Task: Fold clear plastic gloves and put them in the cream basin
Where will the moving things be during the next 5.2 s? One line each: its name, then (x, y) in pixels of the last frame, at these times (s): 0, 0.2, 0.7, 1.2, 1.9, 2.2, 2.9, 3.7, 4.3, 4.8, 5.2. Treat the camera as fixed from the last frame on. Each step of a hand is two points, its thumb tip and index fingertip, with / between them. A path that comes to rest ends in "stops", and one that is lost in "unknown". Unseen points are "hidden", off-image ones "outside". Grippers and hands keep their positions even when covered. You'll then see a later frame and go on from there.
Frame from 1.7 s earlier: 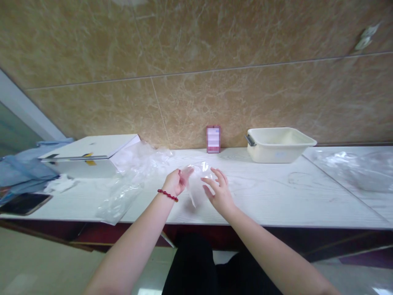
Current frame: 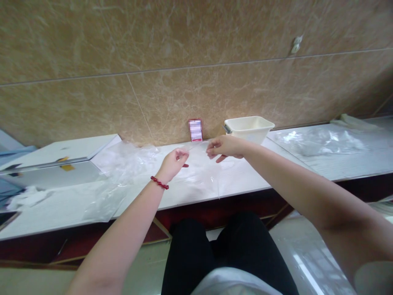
clear plastic glove: (200, 166) (202, 172) (202, 168) (205, 165) (204, 150) (199, 134) (200, 132) (197, 128) (197, 146) (201, 163) (201, 167)
left hand: (189, 155)/(188, 156) (194, 164)/(189, 161) (191, 163)/(189, 165) (189, 162)/(188, 156) (191, 137)/(189, 136) (186, 129)/(185, 126) (186, 132)/(184, 130) (183, 127)/(181, 125) (188, 149)/(189, 148) (189, 169)/(193, 167) (188, 174)/(193, 173)
right hand: (206, 154)/(208, 154) (207, 159)/(211, 160) (208, 154)/(210, 156) (211, 147)/(212, 148) (206, 133)/(206, 133) (204, 121)/(204, 120) (200, 121)/(199, 123) (205, 119)/(204, 118) (209, 149)/(206, 149) (213, 172)/(209, 172) (214, 175)/(210, 175)

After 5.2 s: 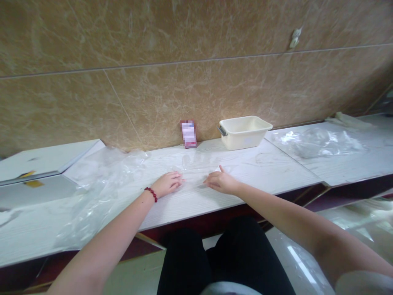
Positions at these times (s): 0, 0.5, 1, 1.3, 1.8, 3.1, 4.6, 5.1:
clear plastic glove: (194, 176) (195, 176) (190, 179) (187, 181) (192, 182) (192, 184) (192, 181) (192, 178)
left hand: (180, 184)/(185, 182) (188, 183)/(191, 177) (178, 199)/(178, 191) (181, 200)/(175, 192) (187, 188)/(184, 180) (183, 188)/(181, 187) (183, 181)/(184, 175) (189, 175)/(188, 167)
right hand: (209, 186)/(205, 185) (206, 177)/(199, 175) (195, 176)/(193, 166) unknown

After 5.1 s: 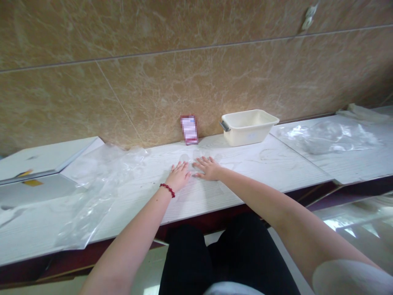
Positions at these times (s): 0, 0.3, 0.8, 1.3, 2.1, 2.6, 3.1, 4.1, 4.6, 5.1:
clear plastic glove: (193, 176) (196, 171) (185, 169) (184, 170) (190, 173) (192, 177) (192, 177) (193, 174) (193, 174) (198, 169)
left hand: (190, 173)/(189, 164) (197, 174)/(194, 165) (173, 165)/(167, 162) (179, 163)/(178, 164) (183, 159)/(185, 161) (184, 177)/(186, 171) (185, 181)/(184, 170) unknown
right hand: (196, 175)/(194, 163) (198, 166)/(195, 157) (195, 157)/(194, 152) (188, 171)/(187, 165) (193, 168)/(183, 156) (198, 168)/(192, 172) (197, 170)/(192, 172) (199, 172)/(195, 169) (200, 171)/(196, 167) (203, 161)/(202, 157)

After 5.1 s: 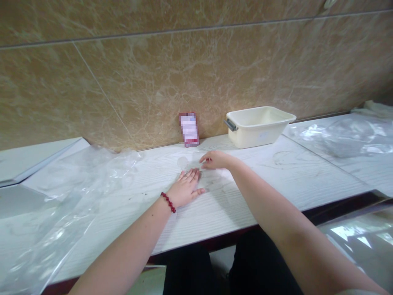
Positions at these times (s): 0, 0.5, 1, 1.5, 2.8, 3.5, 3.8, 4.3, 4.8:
clear plastic glove: (200, 176) (206, 173) (207, 171) (209, 174) (209, 174) (210, 175) (210, 175) (208, 175) (203, 185)
left hand: (205, 190)/(200, 172) (205, 190)/(202, 171) (206, 165)/(205, 160) (210, 167)/(206, 157) (201, 167)/(204, 163) (224, 184)/(216, 169) (224, 184)/(216, 170) (214, 178)/(207, 163) (186, 223)/(187, 208)
right hand: (206, 166)/(204, 162) (223, 157)/(224, 156) (211, 156)/(210, 152) (205, 153)/(206, 156) (220, 174)/(214, 164) (221, 176)/(213, 166) (222, 175)/(214, 166) (222, 176)/(214, 167) (225, 175)/(220, 167)

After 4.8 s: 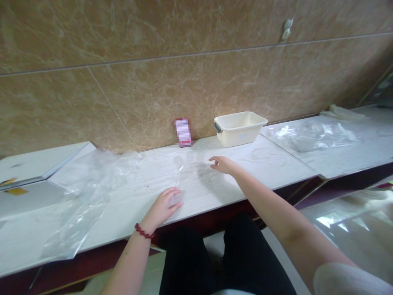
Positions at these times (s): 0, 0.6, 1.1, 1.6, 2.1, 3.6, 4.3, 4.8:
clear plastic glove: (194, 176) (193, 184) (191, 189) (190, 187) (190, 182) stops
left hand: (180, 203)/(182, 194) (180, 195)/(182, 196) (185, 224)/(185, 202) (179, 201)/(183, 200) (176, 179)/(177, 180) (191, 179)/(189, 170) (192, 187)/(184, 173) unknown
right hand: (212, 168)/(208, 162) (204, 202)/(203, 188) (207, 203)/(202, 203) (213, 209)/(201, 191) (203, 173)/(203, 176) (199, 173)/(201, 166) (192, 177)/(191, 169) (210, 190)/(204, 184)

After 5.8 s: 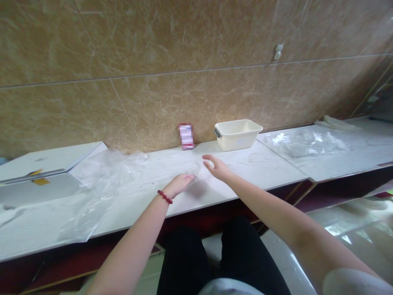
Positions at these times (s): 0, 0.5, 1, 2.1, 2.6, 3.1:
clear plastic glove: (192, 174) (189, 184) (192, 187) (200, 186) (201, 191) (193, 187)
left hand: (194, 177)/(197, 180) (185, 179)/(190, 175) (183, 185)/(185, 183) (191, 190)/(193, 180) (190, 196)/(195, 184) (192, 193)/(192, 182)
right hand: (205, 163)/(201, 160) (202, 183)/(199, 182) (206, 182)/(205, 183) (208, 189)/(211, 171) (210, 190)/(208, 181) (199, 183)/(195, 177)

